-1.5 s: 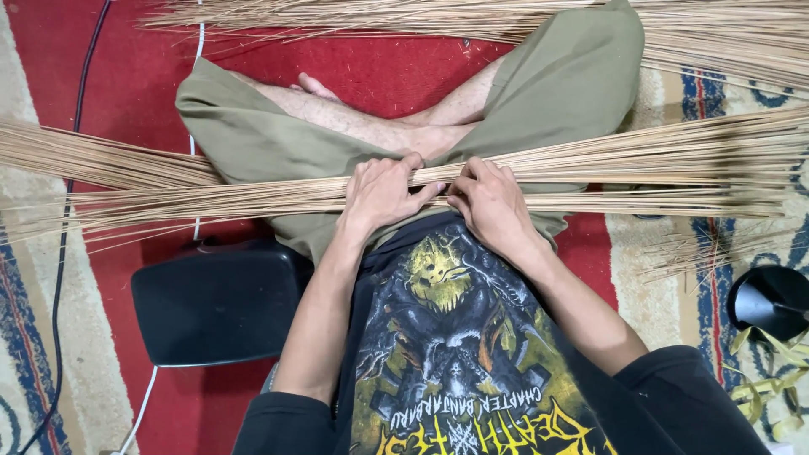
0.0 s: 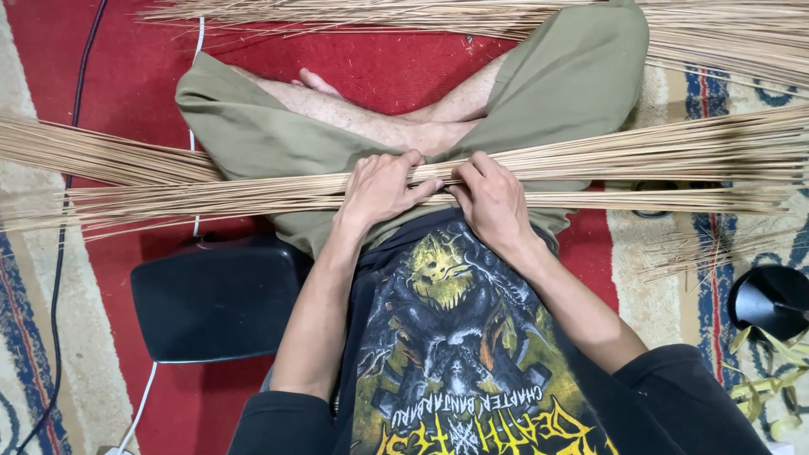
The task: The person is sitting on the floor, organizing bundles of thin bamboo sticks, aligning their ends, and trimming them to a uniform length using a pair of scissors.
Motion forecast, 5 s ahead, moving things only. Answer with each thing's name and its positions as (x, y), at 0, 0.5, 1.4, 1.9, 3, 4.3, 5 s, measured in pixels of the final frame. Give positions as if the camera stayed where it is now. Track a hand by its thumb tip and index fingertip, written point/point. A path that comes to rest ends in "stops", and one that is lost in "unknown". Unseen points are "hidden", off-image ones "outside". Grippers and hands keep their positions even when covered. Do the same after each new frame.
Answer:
right hand: (450, 190)/(457, 183) (451, 196)/(460, 196) (449, 198)/(460, 197) (442, 188)/(457, 185) (446, 184)/(461, 184) (453, 208)/(460, 205) (448, 184)/(459, 180)

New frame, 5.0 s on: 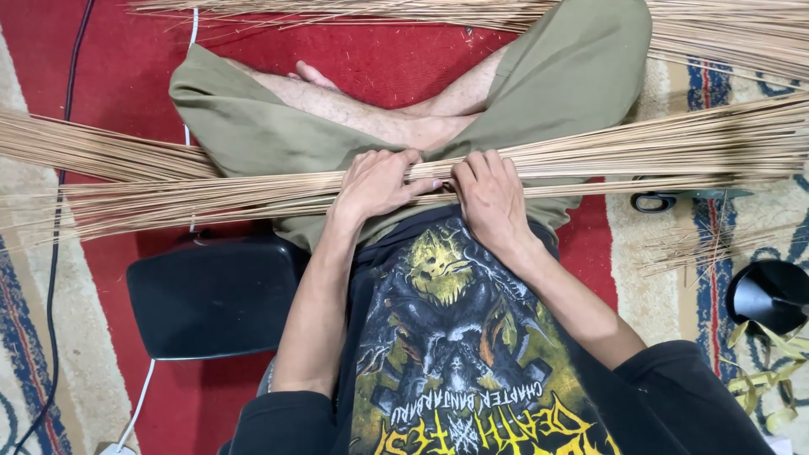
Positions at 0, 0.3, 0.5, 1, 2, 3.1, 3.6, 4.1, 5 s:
bundle of thin bamboo sticks: (423, 171) (423, 172) (423, 173) (424, 173) (422, 209) outside (527, 34) (445, 132) (363, 132)
left hand: (436, 183)/(415, 173) (434, 181)/(414, 174) (439, 184)/(414, 177) (431, 185)/(416, 175) (404, 214)/(397, 206) outside (514, 37)/(515, 23) (424, 129)/(422, 122) (430, 78)/(452, 126)
right hand: (447, 180)/(458, 176) (450, 200)/(458, 197) (452, 197)/(459, 197) (446, 188)/(455, 169) (507, 228)/(496, 199) outside (644, 45)/(639, 36) (568, 140)/(566, 129) (505, 96)/(508, 100)

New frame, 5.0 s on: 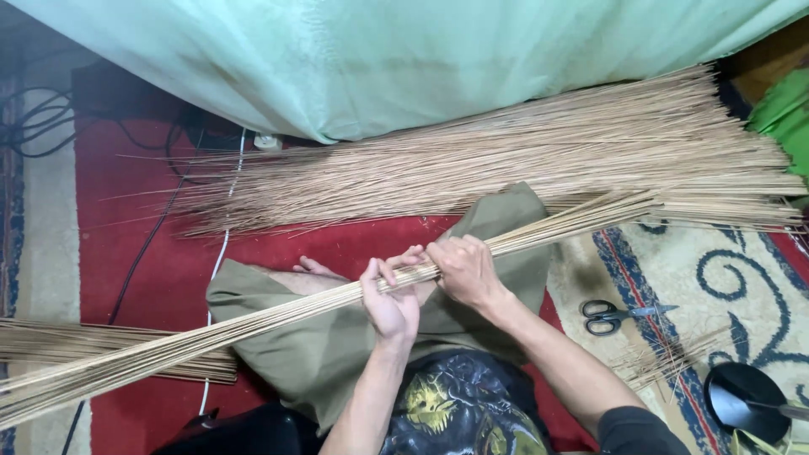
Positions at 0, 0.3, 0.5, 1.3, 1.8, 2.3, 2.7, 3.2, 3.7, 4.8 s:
bundle of thin bamboo sticks: (329, 300) (267, 310) (259, 309) (169, 159) (352, 116) (398, 113) (372, 126) (380, 130) (355, 137) (364, 139)
left hand: (370, 259)/(390, 288) (276, 273)/(298, 305) (275, 278)/(299, 290) (342, 184)/(354, 222) (395, 180)/(388, 213) (405, 185)/(391, 212) (402, 194)/(394, 216) (407, 220)/(397, 219) (404, 211)/(396, 215) (399, 209)/(394, 228)
right hand: (436, 259)/(438, 261) (471, 219)/(488, 222) (448, 210)/(469, 217) (351, 231)/(370, 232) (357, 230)/(369, 226) (394, 234)/(403, 232) (420, 247)/(430, 246) (426, 253)/(436, 253) (424, 258)/(434, 259) (381, 251)/(393, 253)

